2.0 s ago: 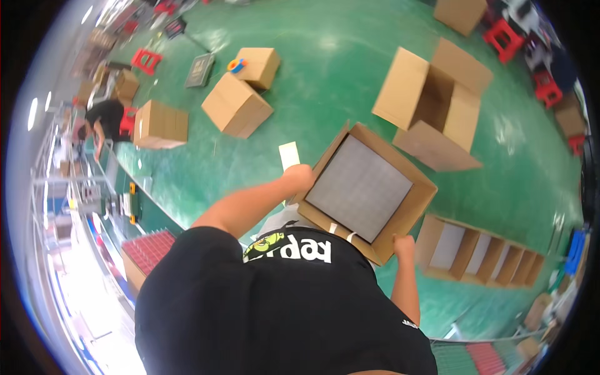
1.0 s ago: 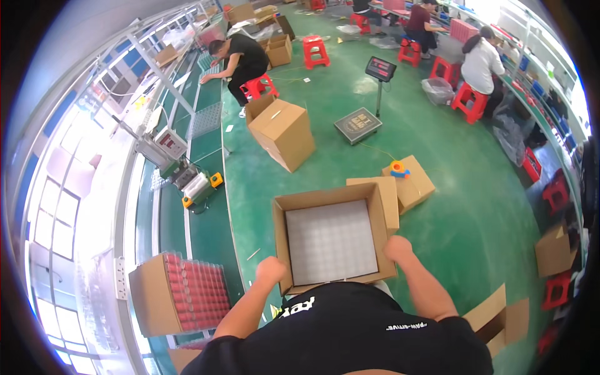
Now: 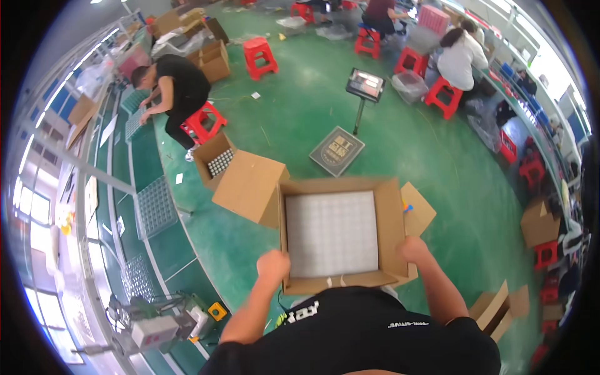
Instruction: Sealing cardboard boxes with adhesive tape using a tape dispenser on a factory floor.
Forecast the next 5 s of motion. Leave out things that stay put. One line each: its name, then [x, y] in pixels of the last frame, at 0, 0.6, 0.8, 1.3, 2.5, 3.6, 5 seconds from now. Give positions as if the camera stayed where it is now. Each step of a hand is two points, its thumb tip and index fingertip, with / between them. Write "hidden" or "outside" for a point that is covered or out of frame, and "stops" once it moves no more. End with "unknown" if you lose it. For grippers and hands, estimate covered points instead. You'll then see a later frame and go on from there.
cardboard box with white foam liner: [339, 234] [361, 139] [349, 134] [344, 133] [342, 134] [342, 134] [342, 142]
left hand: [285, 255]/[280, 262] [324, 136]/[319, 141] [316, 131]/[312, 134] [315, 126]/[312, 128] [282, 179]/[278, 180] [275, 173]/[271, 178] [344, 164]/[338, 157]
right hand: [400, 247]/[403, 249] [394, 168]/[395, 173] [375, 160]/[379, 166] [371, 158]/[369, 163] [386, 136]/[384, 137] [367, 142]/[373, 154] [362, 123]/[367, 121]

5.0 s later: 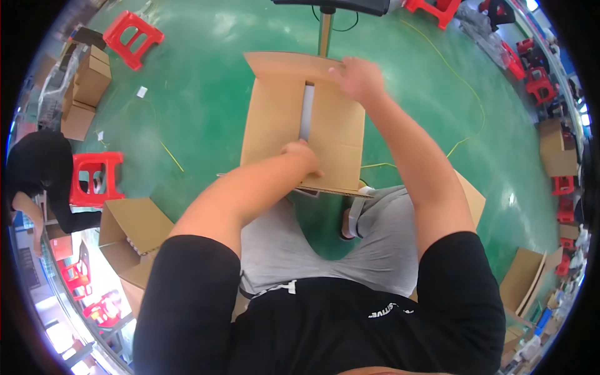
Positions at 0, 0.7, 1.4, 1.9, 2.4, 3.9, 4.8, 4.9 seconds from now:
cardboard box with white foam liner: [305, 127] [306, 136] [303, 133] [301, 133] [323, 132] [297, 141] stops
blue and orange tape dispenser: [448, 218] [448, 218] [448, 218] [448, 218] [448, 218] [329, 124] [300, 127] [304, 126]
left hand: [325, 174]/[306, 155] [302, 156]/[286, 120] [300, 123]/[289, 99] [302, 126]/[288, 99] [315, 123]/[307, 96] [305, 115]/[309, 120] [226, 115]/[224, 124] [235, 118]/[234, 126]
right hand: [343, 71]/[351, 64] [336, 123]/[338, 125] [359, 107]/[351, 114] [375, 116]/[355, 123] [484, 164]/[480, 172] [354, 130]/[347, 109] [318, 131]/[318, 116] [324, 129]/[324, 115]

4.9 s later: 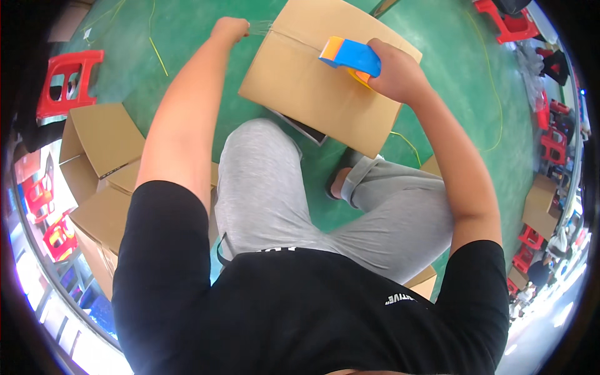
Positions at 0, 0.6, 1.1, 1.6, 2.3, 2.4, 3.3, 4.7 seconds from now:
cardboard box with white foam liner: [328, 75] [328, 75] [335, 70] [341, 71] [341, 69] [341, 68] [337, 66] [320, 65]
blue and orange tape dispenser: [352, 59] [349, 56] [395, 77] [439, 125] [401, 110] [401, 108] [442, 188] [455, 186]
left hand: [247, 24]/[243, 34] [257, 28]/[243, 31] [287, 2]/[268, 18] [290, 2]/[268, 15] [286, 1]/[262, 16] outside/[261, 14] [292, 5]/outside [253, 3]/[247, 11]
right hand: [367, 72]/[373, 57] [367, 73]/[367, 57] [412, 102]/[408, 75] [448, 147]/[449, 123] [407, 127]/[409, 107] [407, 125]/[409, 105] [443, 191]/[443, 200] [382, 94]/[361, 96]

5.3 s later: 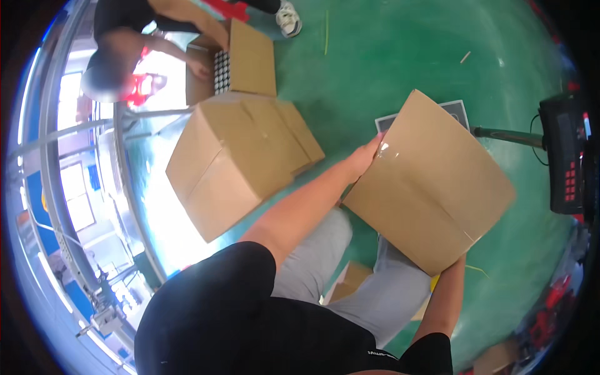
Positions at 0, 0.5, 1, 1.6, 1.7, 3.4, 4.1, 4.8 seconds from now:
cardboard box with white foam liner: [429, 183] [217, 245] [173, 197] [185, 185] [189, 185] [170, 193] stops
left hand: [381, 133]/[392, 147] [163, 229]/[188, 221] [162, 220]/[176, 207] [171, 205]/[177, 204] [170, 210]/[172, 208] [212, 225]/[209, 211] [258, 314]/[263, 308] outside/[331, 374]

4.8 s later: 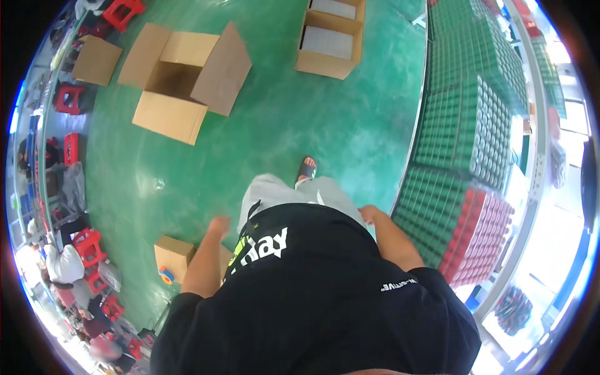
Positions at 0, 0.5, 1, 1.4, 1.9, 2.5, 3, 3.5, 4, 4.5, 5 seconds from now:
cardboard box with white foam liner: [328, 49] [328, 49] [326, 56] [320, 57] [278, 71] [241, 236] [250, 331] [246, 360] [207, 356] [194, 351] [188, 343]
left hand: [226, 221]/[226, 221] [249, 114]/[245, 119] [301, 46]/[293, 54] [288, 59]/[285, 64] [275, 117]/[280, 122] [286, 275]/[296, 270] [293, 340]/[302, 334] [278, 368]/[285, 364] [232, 369]/[238, 368] [214, 363]/[219, 363] [206, 356]/[212, 356]
right hand: [359, 208]/[361, 212] [378, 90]/[383, 97] [356, 64]/[364, 70] [354, 60]/[358, 66] [308, 28]/[316, 24] [205, 186]/[205, 173] [204, 313]/[199, 305] [210, 345]/[205, 338] [185, 337]/[183, 330] [179, 334]/[177, 329] [174, 327]/[174, 322]

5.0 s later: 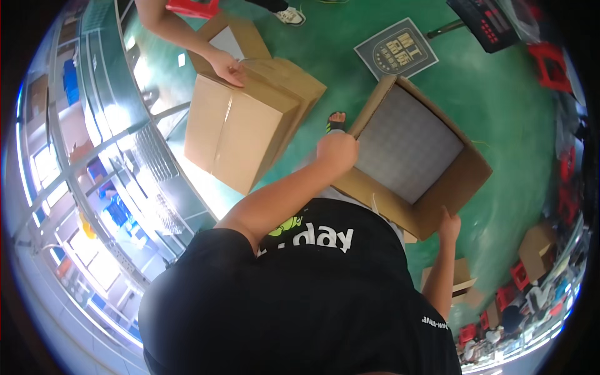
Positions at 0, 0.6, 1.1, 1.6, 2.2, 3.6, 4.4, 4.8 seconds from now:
cardboard box with white foam liner: [412, 155] [405, 124] [396, 118] [393, 96] [412, 53] [407, 46] stops
left hand: [357, 144]/[345, 151] [356, 123]/[349, 131] [350, 119]/[343, 128] [353, 86]/[348, 92] [373, 28]/[365, 30] [343, 178]/[330, 180] [311, 178]/[304, 175] [366, 23]/[357, 12]
right hand: [444, 207]/[443, 211] [444, 166]/[444, 173] [437, 159]/[439, 165] [440, 140]/[441, 144] [430, 99]/[431, 104] [417, 177]/[418, 184] [384, 219]/[384, 224] [429, 102]/[429, 101]

